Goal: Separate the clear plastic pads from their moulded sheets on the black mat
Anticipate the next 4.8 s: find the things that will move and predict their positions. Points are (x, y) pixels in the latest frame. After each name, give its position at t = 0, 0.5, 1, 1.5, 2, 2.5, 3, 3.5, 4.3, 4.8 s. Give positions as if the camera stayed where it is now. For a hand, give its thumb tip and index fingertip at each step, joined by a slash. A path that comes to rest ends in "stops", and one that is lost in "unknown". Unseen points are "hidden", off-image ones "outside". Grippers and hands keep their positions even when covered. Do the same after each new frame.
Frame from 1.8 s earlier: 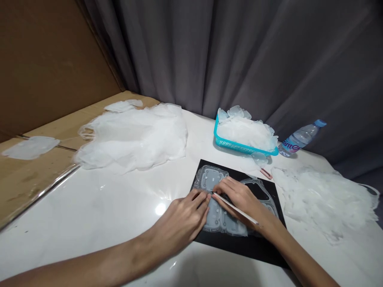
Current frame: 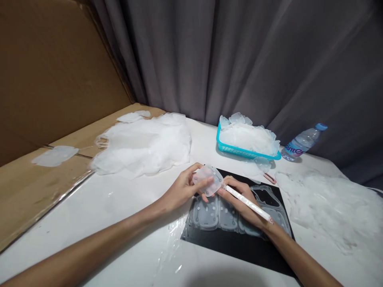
white craft knife: (248, 203) (249, 204) (257, 192) (252, 204) (278, 178) (242, 206) (237, 211) (236, 213) (235, 218) (235, 225)
clear moulded plastic sheet: (235, 214) (235, 214) (240, 207) (238, 210) (245, 206) (244, 200) stops
clear plastic pad: (208, 181) (208, 183) (202, 187) (206, 189) (256, 168) hidden hidden hidden hidden hidden
left hand: (215, 178)/(213, 178) (217, 186)/(213, 188) (215, 191)/(207, 196) (217, 191)/(213, 190) (216, 207)/(221, 197) (208, 219)/(211, 202) (197, 227)/(213, 205) (198, 224)/(216, 206) (199, 230)/(214, 211) (199, 230)/(217, 210)
right hand: (219, 190)/(218, 195) (221, 190)/(221, 195) (234, 175)/(235, 180) (224, 183)/(221, 186) (262, 165)/(263, 167) (219, 193)/(220, 194) (215, 201)/(213, 202) (213, 207)/(214, 209) (215, 209)/(215, 212) (211, 208)/(205, 205)

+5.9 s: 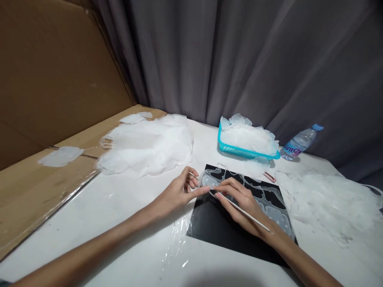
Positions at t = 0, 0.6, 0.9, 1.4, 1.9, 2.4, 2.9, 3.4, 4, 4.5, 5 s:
white craft knife: (243, 211) (247, 218) (250, 222) (255, 229) (228, 218) (236, 219) (222, 221) (224, 218) (233, 206) (226, 222) (241, 208)
clear moulded plastic sheet: (250, 198) (246, 197) (247, 196) (245, 199) (242, 200) (239, 205) (235, 204) (236, 202) (237, 201) (238, 203) (230, 201)
clear plastic pad: hidden hidden hidden hidden (223, 197) hidden hidden hidden hidden hidden (212, 187)
left hand: (207, 187)/(199, 179) (209, 200)/(206, 183) (211, 200)/(202, 186) (212, 189)/(204, 172) (214, 191)/(212, 184) (217, 201)/(214, 189) (219, 209)/(219, 201) (219, 205)/(219, 210) (217, 201)/(217, 207) (218, 208)/(220, 213) (206, 181)/(203, 187)
right hand: (219, 196)/(212, 191) (220, 199)/(214, 192) (223, 193)/(217, 187) (222, 207)/(215, 207) (218, 202)/(220, 183) (214, 216)/(227, 202) (217, 216)/(217, 201) (220, 215)/(221, 205) (220, 212)/(218, 197) (218, 212)/(217, 197) (240, 199)/(238, 185)

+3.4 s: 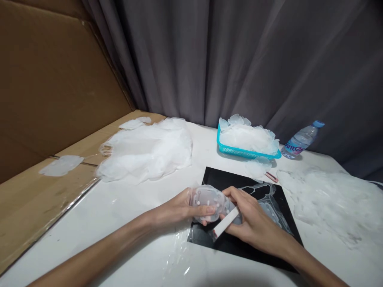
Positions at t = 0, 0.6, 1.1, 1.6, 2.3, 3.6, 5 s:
white craft knife: (226, 222) (234, 210) (227, 227) (244, 211) (264, 203) (256, 220) (252, 236)
clear moulded plastic sheet: (237, 206) (238, 205) (240, 207) (232, 205) (238, 206) (241, 196) (241, 196)
clear plastic pad: hidden hidden hidden (213, 191) (223, 203) (223, 196) (223, 196)
clear plastic pad: hidden hidden hidden (232, 206) (245, 208) (244, 196) (244, 196)
left hand: (220, 210)/(220, 214) (218, 206)/(218, 211) (218, 213)/(221, 218) (207, 185)/(204, 191) (209, 201)/(199, 206) (217, 236)/(227, 213) (213, 237)/(225, 211)
right hand: (222, 219)/(222, 209) (221, 217)/(219, 201) (219, 216)/(217, 202) (242, 202)/(239, 187) (267, 192)/(267, 196) (230, 211)/(229, 214) (228, 215)/(224, 216)

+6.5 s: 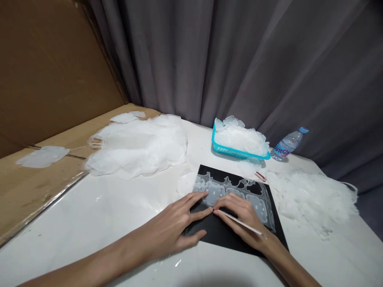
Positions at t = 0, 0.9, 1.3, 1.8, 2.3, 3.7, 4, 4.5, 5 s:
white craft knife: (241, 222) (240, 233) (245, 203) (264, 198) (251, 201) hidden (269, 176) (266, 218) (260, 225)
clear plastic pad: (214, 193) (213, 194) (225, 189) (224, 175) (209, 197) (231, 175) (248, 167) hidden hidden
clear plastic pad: (235, 194) (235, 194) (233, 195) (231, 196) stops
left hand: (203, 233)/(216, 209) (203, 232)/(217, 208) (206, 233)/(216, 209) (207, 187)/(208, 188) (218, 191)/(214, 193) (220, 197)/(223, 190) (223, 225)/(232, 206) (223, 233)/(232, 211) (225, 235)/(235, 211)
right hand: (218, 211)/(215, 213) (216, 212)/(213, 209) (229, 181)/(223, 180) (234, 177)/(227, 178) (234, 177)/(223, 181) (239, 170)/(239, 174) (261, 162)/(252, 165) (240, 209)/(238, 210) (236, 212)/(233, 214)

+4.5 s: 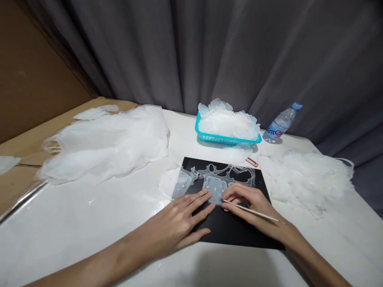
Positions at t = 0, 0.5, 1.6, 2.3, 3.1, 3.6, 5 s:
white craft knife: (253, 211) (247, 220) (249, 245) (252, 241) (269, 199) (269, 216) (227, 217)
clear plastic pad: (214, 190) (214, 190) (214, 190) (213, 188) (222, 168) (219, 177) (208, 216)
left hand: (207, 232)/(217, 206) (209, 235)/(220, 206) (205, 229)/(217, 206) (213, 222)/(217, 214) (213, 189)/(211, 184) (212, 193)/(210, 206) (211, 201)/(210, 210)
right hand: (225, 204)/(224, 205) (221, 208)/(217, 211) (219, 209)/(215, 206) (218, 202)/(214, 199) (233, 182)/(225, 182) (232, 189)/(223, 189) (209, 197)/(212, 202)

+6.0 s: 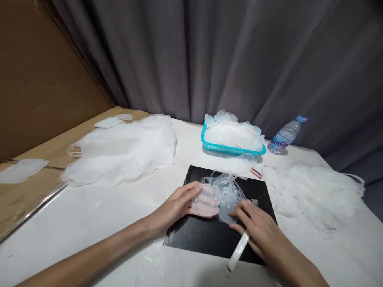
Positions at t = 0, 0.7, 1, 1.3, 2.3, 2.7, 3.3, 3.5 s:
white craft knife: (238, 251) (265, 238) (259, 234) (260, 232) (272, 226) (274, 228) (271, 237) (268, 237)
clear moulded plastic sheet: (227, 196) (237, 212) (236, 210) (234, 207) (230, 193) (226, 187) stops
clear plastic pad: (205, 202) (206, 195) (205, 190) (227, 150) hidden hidden hidden hidden
left hand: (204, 187)/(212, 195) (198, 174)/(214, 185) (213, 185)/(212, 185) (232, 150)/(229, 149) (223, 210)/(228, 189) (225, 248)/(239, 218) (224, 243)/(238, 218) (225, 243)/(238, 217)
right hand: (231, 225)/(230, 219) (254, 227)/(256, 220) (250, 219)/(244, 215) (249, 219)/(239, 210) (261, 197)/(248, 189) (242, 213)/(241, 213) (241, 221)/(239, 223) (239, 220)/(237, 223)

